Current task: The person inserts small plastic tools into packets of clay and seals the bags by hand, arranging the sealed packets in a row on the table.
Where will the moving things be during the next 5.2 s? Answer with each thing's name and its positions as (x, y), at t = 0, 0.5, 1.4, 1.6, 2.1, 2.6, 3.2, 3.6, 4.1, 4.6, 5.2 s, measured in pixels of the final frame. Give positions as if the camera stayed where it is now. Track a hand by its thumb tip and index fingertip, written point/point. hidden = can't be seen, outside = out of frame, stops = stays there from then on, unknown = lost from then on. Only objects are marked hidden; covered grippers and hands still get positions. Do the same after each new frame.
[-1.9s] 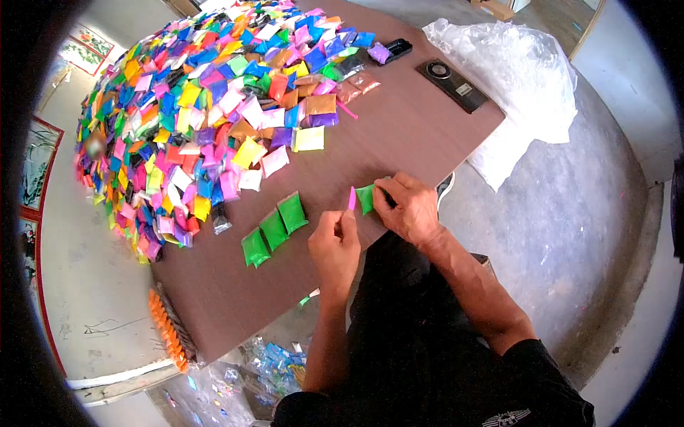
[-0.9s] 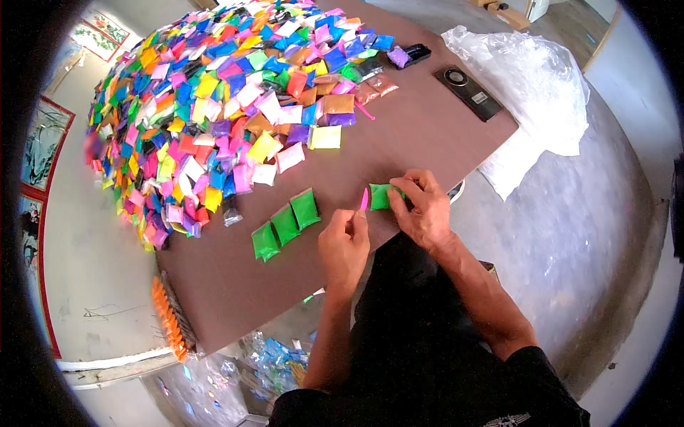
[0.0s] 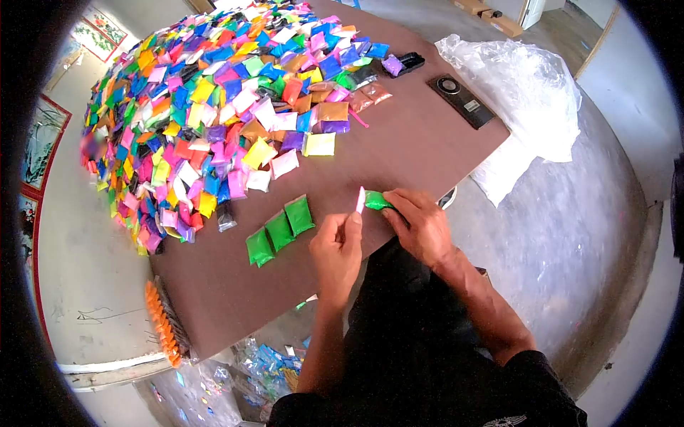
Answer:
pink plastic clay tool: (360, 202) (366, 200) (382, 199) (374, 191) (366, 192) (348, 204) (211, 274) stops
left hand: (356, 216)/(353, 223) (360, 214)/(356, 221) (375, 209)/(369, 215) (368, 203)/(363, 209) (361, 203)/(356, 210) (344, 219)/(341, 224) (211, 283)/(214, 288) stops
right hand: (390, 215)/(389, 198) (400, 208)/(401, 200) (400, 209)/(405, 199) (400, 215)/(405, 206) (396, 215)/(397, 196) (393, 218)/(395, 201) (378, 238)/(378, 198) (374, 237)/(373, 200) (372, 241)/(374, 197) (374, 238)/(375, 199) (375, 230)/(377, 191)

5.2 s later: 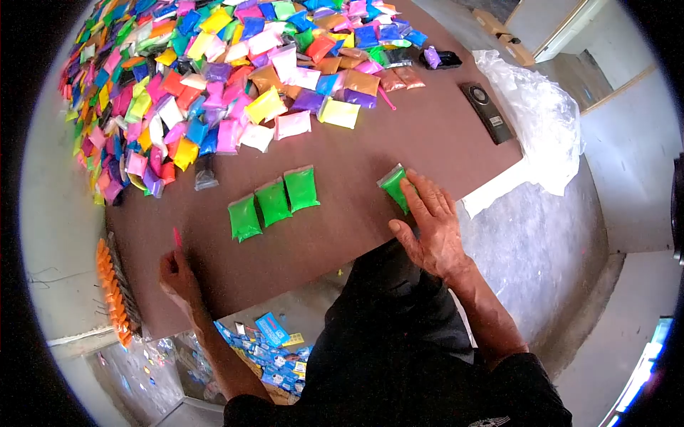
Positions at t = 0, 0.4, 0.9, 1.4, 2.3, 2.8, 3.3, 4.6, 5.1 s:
pink plastic clay tool: (177, 239) (177, 237) (177, 238) (178, 237) (178, 238) (178, 237) (179, 237) (180, 236) (193, 241)
green clay packet: (395, 187) (392, 182) (393, 181) (397, 190) (397, 191) (403, 190) (330, 194) (270, 203) (272, 203)
right hand: (395, 223)/(408, 182) (389, 225)/(399, 185) (392, 219)/(401, 182) (395, 232)/(405, 190) (395, 234)/(405, 192) (400, 216)/(408, 188) (339, 193)/(342, 179) (280, 205)/(292, 204) (328, 225)/(334, 224)

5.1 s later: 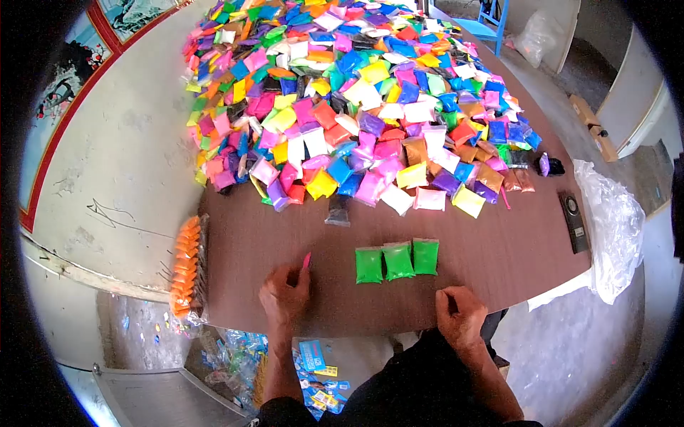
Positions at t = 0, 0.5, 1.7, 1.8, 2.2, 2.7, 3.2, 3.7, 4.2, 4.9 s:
green clay packet: hidden hidden hidden hidden hidden hidden hidden hidden (434, 286) (447, 344)
blue clay packet: (340, 171) (340, 171) (347, 147) (343, 146) (337, 142) (325, 135) hidden hidden hidden hidden
left hand: (301, 270)/(295, 270) (325, 181)/(322, 180) (342, 159)/(339, 155) (334, 155)/(331, 148) (337, 158)/(327, 136) (334, 140)/(323, 134) (337, 144)/(332, 132) (332, 146)/(329, 144) (416, 285)/(418, 279) (447, 342)/(444, 337)
right hand: (442, 294)/(446, 294) (442, 292)/(445, 293) (443, 292)/(447, 293) (443, 293)/(447, 293) (443, 292)/(447, 293) (444, 291)/(451, 290) (444, 291)/(450, 291) (442, 293)/(448, 293) (460, 301)/(460, 284) (458, 336)/(451, 332)

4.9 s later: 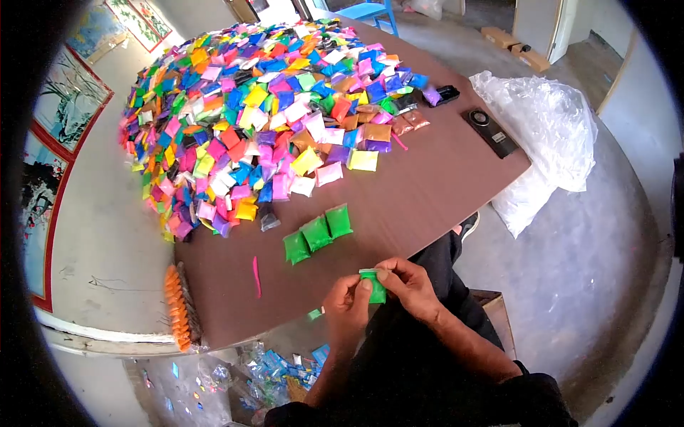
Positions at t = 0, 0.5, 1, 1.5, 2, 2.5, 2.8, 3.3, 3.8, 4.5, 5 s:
green clay packet: (373, 286) (381, 293) (385, 281) (389, 275) (386, 281) (388, 288) (390, 291) (392, 295) (383, 285) (387, 276) (387, 275)
left hand: (366, 282)/(366, 280) (371, 282)/(370, 284) (381, 283)/(380, 284) (388, 285)/(388, 288) (385, 286)/(386, 291) (386, 286)/(383, 296) (391, 284)/(386, 295) (390, 288)/(390, 292) (372, 280)/(373, 284) (387, 282)/(388, 285) (388, 286)/(392, 286)
right hand: (380, 275)/(376, 274) (382, 286)/(379, 284) (390, 279)/(388, 281) (396, 276)/(392, 277) (395, 278)/(391, 284) (393, 279)/(389, 282) (396, 278)/(393, 281) (393, 279)/(390, 282) (390, 282)/(388, 285) (397, 279)/(392, 279) (401, 274)/(396, 281)

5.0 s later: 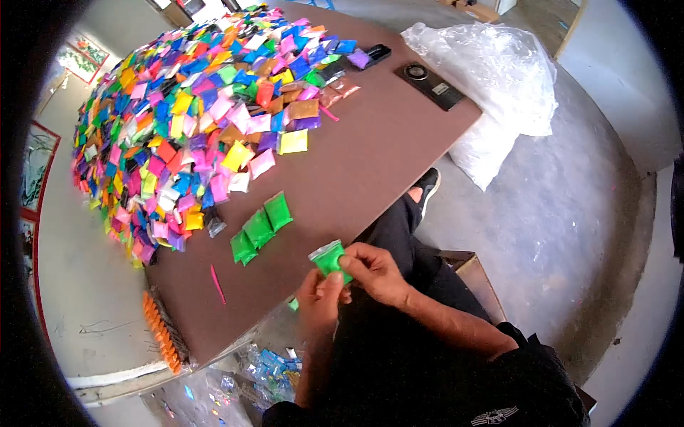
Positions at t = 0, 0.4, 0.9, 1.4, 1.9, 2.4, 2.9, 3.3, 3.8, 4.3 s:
green clay packet: (331, 262) (338, 260) (337, 271) (339, 276) (339, 279) (332, 275) (332, 270) (335, 272) (343, 252) (340, 260)
left hand: (334, 273)/(340, 272) (346, 275)/(346, 282) (333, 272)/(330, 282) (330, 272)/(328, 274) (327, 273)/(328, 271) (333, 274)/(331, 269) (338, 275)/(337, 274) (337, 273)/(337, 272) (344, 281)/(331, 265) (339, 275)/(337, 272)
right hand: (344, 259)/(342, 267) (344, 259)/(339, 263) (340, 264)/(338, 266) (341, 263)/(338, 266) (340, 265)/(336, 266) (339, 265)/(335, 265) (340, 263)/(337, 262) (341, 266)/(339, 263) (342, 264)/(334, 248) (347, 257)/(337, 253)

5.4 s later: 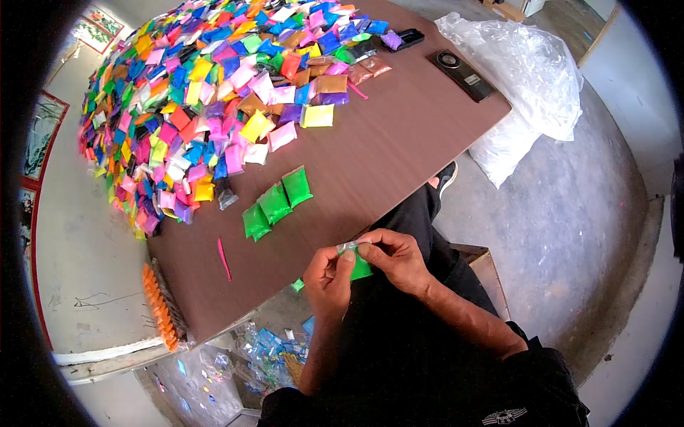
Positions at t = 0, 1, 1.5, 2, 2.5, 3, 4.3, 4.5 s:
green clay packet: (357, 262) (359, 263) (358, 263) (353, 254) (352, 251) (348, 249) (360, 272) (360, 274)
left hand: (351, 253)/(349, 251) (356, 256)/(354, 253) (351, 252)/(350, 248) (353, 259)/(350, 253) (356, 266)/(352, 258) (354, 270)/(349, 262) (351, 267)/(350, 264) (348, 265)/(347, 262)
right hand: (362, 250)/(358, 246) (365, 248)/(360, 246) (362, 250)/(358, 246) (360, 254)/(353, 246) (364, 258)/(356, 250) (363, 261)/(356, 255) (362, 266)/(359, 260) (361, 266)/(357, 262)

